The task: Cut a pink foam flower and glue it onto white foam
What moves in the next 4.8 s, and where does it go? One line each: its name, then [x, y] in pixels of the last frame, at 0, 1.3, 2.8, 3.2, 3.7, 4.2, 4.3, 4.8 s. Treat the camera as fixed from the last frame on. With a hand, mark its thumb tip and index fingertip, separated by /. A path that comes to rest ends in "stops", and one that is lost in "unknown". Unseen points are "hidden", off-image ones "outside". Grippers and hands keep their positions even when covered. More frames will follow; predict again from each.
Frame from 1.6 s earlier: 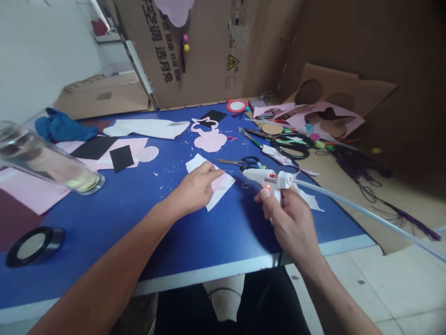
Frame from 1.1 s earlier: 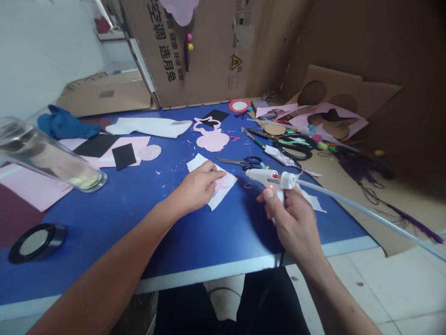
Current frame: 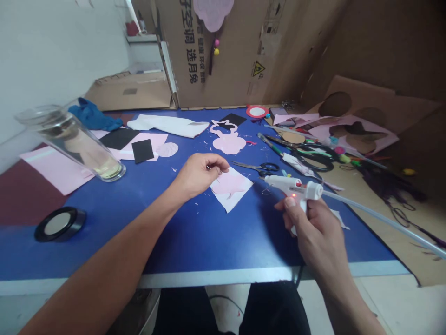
white hot glue gun: [297, 189] [295, 191] [268, 197] [263, 195] [263, 196] [265, 195] [265, 196] [270, 196]
left hand: [219, 171]/[228, 171] [232, 192]/[237, 189] [230, 187]/[239, 186] stops
right hand: [286, 195]/[280, 206] [285, 197]/[279, 207] [262, 209]/[261, 213] [258, 208]/[261, 216] [258, 206]/[262, 216] [260, 207]/[258, 204] [261, 206]/[259, 206] [263, 207]/[270, 219]

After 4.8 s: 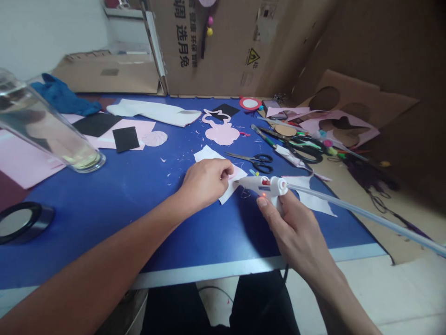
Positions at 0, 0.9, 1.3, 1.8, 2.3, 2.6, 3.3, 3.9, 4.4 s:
white hot glue gun: [266, 186] [296, 187] [295, 187] stops
right hand: [259, 197]/[265, 209] [284, 194]/[276, 208] [283, 194]/[276, 208] [283, 194]/[276, 208] [283, 194]/[275, 209] [283, 194]/[276, 209] [283, 194]/[276, 207] stops

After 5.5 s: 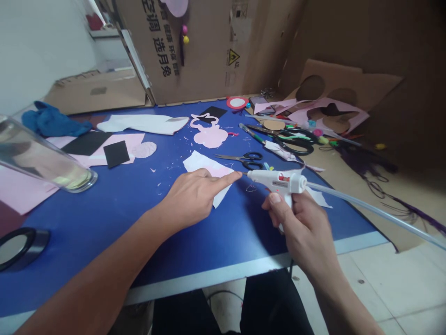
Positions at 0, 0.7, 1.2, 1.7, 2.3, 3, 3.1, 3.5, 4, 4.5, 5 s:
white hot glue gun: [282, 182] [282, 182] [282, 182] [282, 184] [278, 185] [279, 185] [279, 185] [279, 185] [279, 184] [271, 189] [269, 189]
pink foam flower: [219, 173] [219, 173] [219, 173] [219, 173] [219, 178] [212, 179] [212, 179] [212, 179] [212, 179] [220, 178] [220, 178]
left hand: [209, 188]/[237, 175] [209, 182]/[231, 153] [199, 152]/[192, 151] [204, 170]/[205, 162] [216, 184]/[220, 177] [192, 141]/[180, 152] [187, 134]/[175, 152] [169, 127]/[161, 145] [205, 169]/[201, 167] [216, 184]/[213, 182] [213, 187]/[214, 183]
right hand: [271, 191]/[267, 204] [271, 191]/[268, 204] [272, 192]/[267, 206] [271, 194]/[268, 207] [267, 196]/[264, 209] [268, 197]/[265, 208] [268, 197]/[265, 209] [268, 197]/[265, 208] [267, 197]/[264, 207] [261, 202]/[260, 212] [259, 203]/[259, 212]

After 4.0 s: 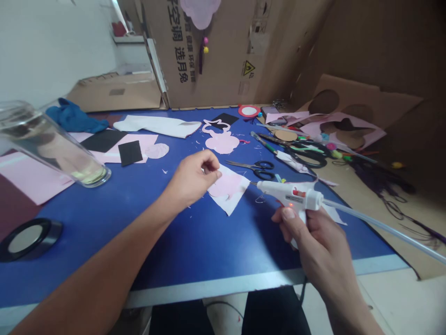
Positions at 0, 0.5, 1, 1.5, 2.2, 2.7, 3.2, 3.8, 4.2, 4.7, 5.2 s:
white hot glue gun: [295, 195] [287, 199] [284, 200] [284, 199] [279, 202] [270, 201] [266, 200] [264, 200] stops
left hand: [218, 173]/[215, 171] [227, 189]/[225, 188] [224, 192]/[225, 189] [226, 201]/[232, 198] [228, 192]/[231, 194] stops
right hand: [282, 207]/[277, 217] [276, 212]/[272, 222] [273, 213]/[271, 222] [274, 212]/[272, 221] [269, 213]/[267, 220] [262, 213]/[262, 222] [260, 213]/[262, 224] [257, 212]/[264, 226] [256, 213]/[268, 230] [256, 213]/[271, 232] [256, 215]/[273, 236]

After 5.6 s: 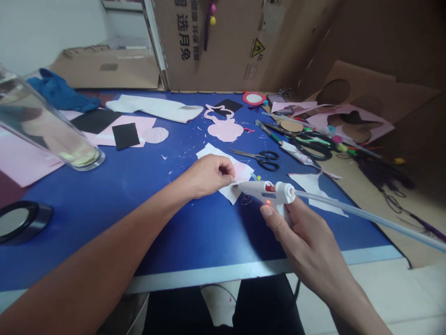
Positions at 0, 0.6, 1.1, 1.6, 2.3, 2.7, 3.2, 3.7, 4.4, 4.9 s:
white hot glue gun: [270, 193] [269, 190] [269, 191] [270, 193] [290, 198] [301, 197] [303, 197] [303, 196] [303, 196] [308, 196]
left hand: [229, 180]/[233, 182] [230, 181]/[233, 182] [231, 180]/[233, 182] [230, 180]/[233, 182] [231, 181]/[235, 177] [224, 181]/[237, 179] [225, 181]/[238, 183] [227, 183]/[237, 186] [224, 187]/[236, 190] [226, 169]/[231, 163]
right hand: [263, 206]/[278, 225] [262, 203]/[269, 217] [262, 203]/[272, 220] [262, 205]/[271, 221] [280, 210]/[287, 236] [289, 208]/[295, 240] [291, 207]/[295, 240] [291, 207]/[296, 240] [292, 206]/[297, 240] [295, 206]/[295, 237]

